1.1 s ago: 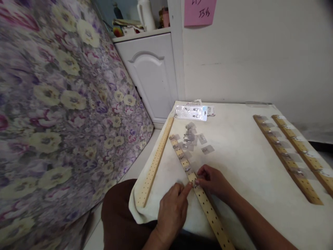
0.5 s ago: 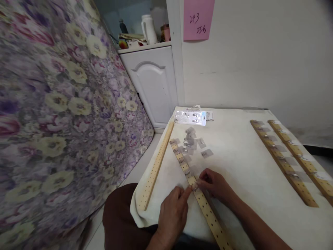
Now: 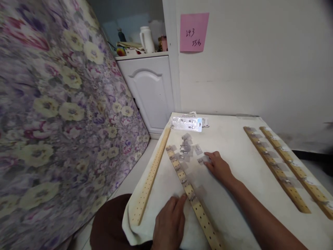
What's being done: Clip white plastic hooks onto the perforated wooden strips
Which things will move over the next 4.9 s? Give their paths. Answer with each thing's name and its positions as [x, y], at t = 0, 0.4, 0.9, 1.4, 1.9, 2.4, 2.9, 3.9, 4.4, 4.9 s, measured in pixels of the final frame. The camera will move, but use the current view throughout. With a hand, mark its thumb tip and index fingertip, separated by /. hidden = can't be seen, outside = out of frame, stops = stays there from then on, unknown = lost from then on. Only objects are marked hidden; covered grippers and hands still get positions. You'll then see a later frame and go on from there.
translucent plastic hook: [202, 160] [205, 162] [212, 175] [207, 219] stops
left hand: [179, 212]/[186, 196] [179, 212]/[185, 196] [181, 211]/[186, 198] [190, 239]/[198, 224] [192, 244]/[202, 222] [193, 240]/[204, 220] [193, 241]/[203, 219] [192, 239]/[203, 219] [189, 236]/[198, 218] [179, 208]/[182, 199]
right hand: [207, 162]/[205, 154] [210, 164]/[209, 159] [218, 174]/[216, 171] [210, 211]/[209, 209] [213, 213]/[210, 211] [214, 212]/[210, 211] [213, 211]/[210, 211] [208, 217]/[208, 212] [215, 209]/[212, 204] [210, 160]/[209, 159]

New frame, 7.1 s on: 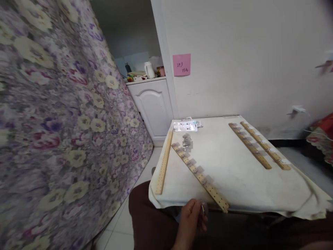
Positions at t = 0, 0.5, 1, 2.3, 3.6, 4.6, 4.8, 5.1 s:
translucent plastic hook: [204, 208] [208, 211] [212, 205] [216, 191] stops
left hand: [201, 200]/[204, 213] [206, 204]/[207, 216] [211, 203]/[211, 210] [210, 201]/[214, 197] [210, 202]/[216, 193] [212, 202]/[216, 195] stops

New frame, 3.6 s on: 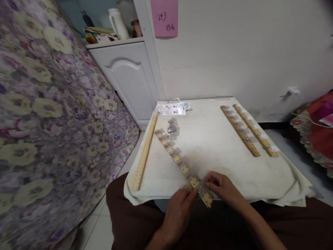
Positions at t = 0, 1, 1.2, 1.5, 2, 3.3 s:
right hand: [207, 184]/[207, 185] [202, 183]/[205, 183] [202, 184]/[206, 184] [201, 184]/[205, 183] [210, 180]/[211, 182] [206, 198]/[204, 203]

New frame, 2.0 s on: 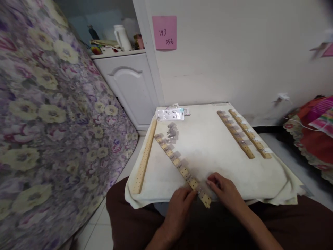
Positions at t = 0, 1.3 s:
right hand: [208, 181]/[210, 183] [206, 198]/[204, 204]

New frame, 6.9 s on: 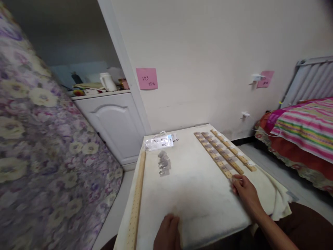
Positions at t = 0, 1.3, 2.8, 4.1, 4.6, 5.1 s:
plain perforated wooden strip: [139, 192] [156, 214] [175, 184] [196, 202] [192, 203] [187, 200]
left hand: [174, 230]/[181, 220] [169, 229]/[158, 222] outside/[167, 227] [146, 188]/[150, 184] [136, 188]/[143, 187] [142, 184]/[147, 182]
right hand: [232, 179]/[233, 177] outside/[175, 242] unknown

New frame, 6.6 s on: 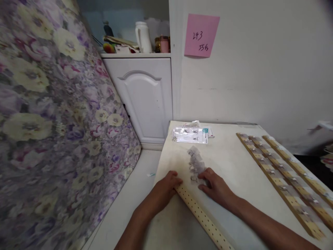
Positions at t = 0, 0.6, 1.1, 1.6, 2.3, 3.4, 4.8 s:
translucent plastic hook: [195, 178] [194, 179] [196, 178] [179, 178] [177, 184] stops
left hand: [175, 190]/[184, 183] [188, 182]/[193, 179] [190, 182]/[193, 184] [172, 182]/[175, 184] [173, 191]/[175, 190] [173, 188]/[176, 181] [172, 189]/[176, 182]
right hand: [203, 186]/[200, 180] [203, 185]/[197, 181] [206, 177]/[203, 177] [189, 179]/[186, 175] [185, 182]/[182, 176] [186, 181]/[183, 177] [183, 185]/[182, 175]

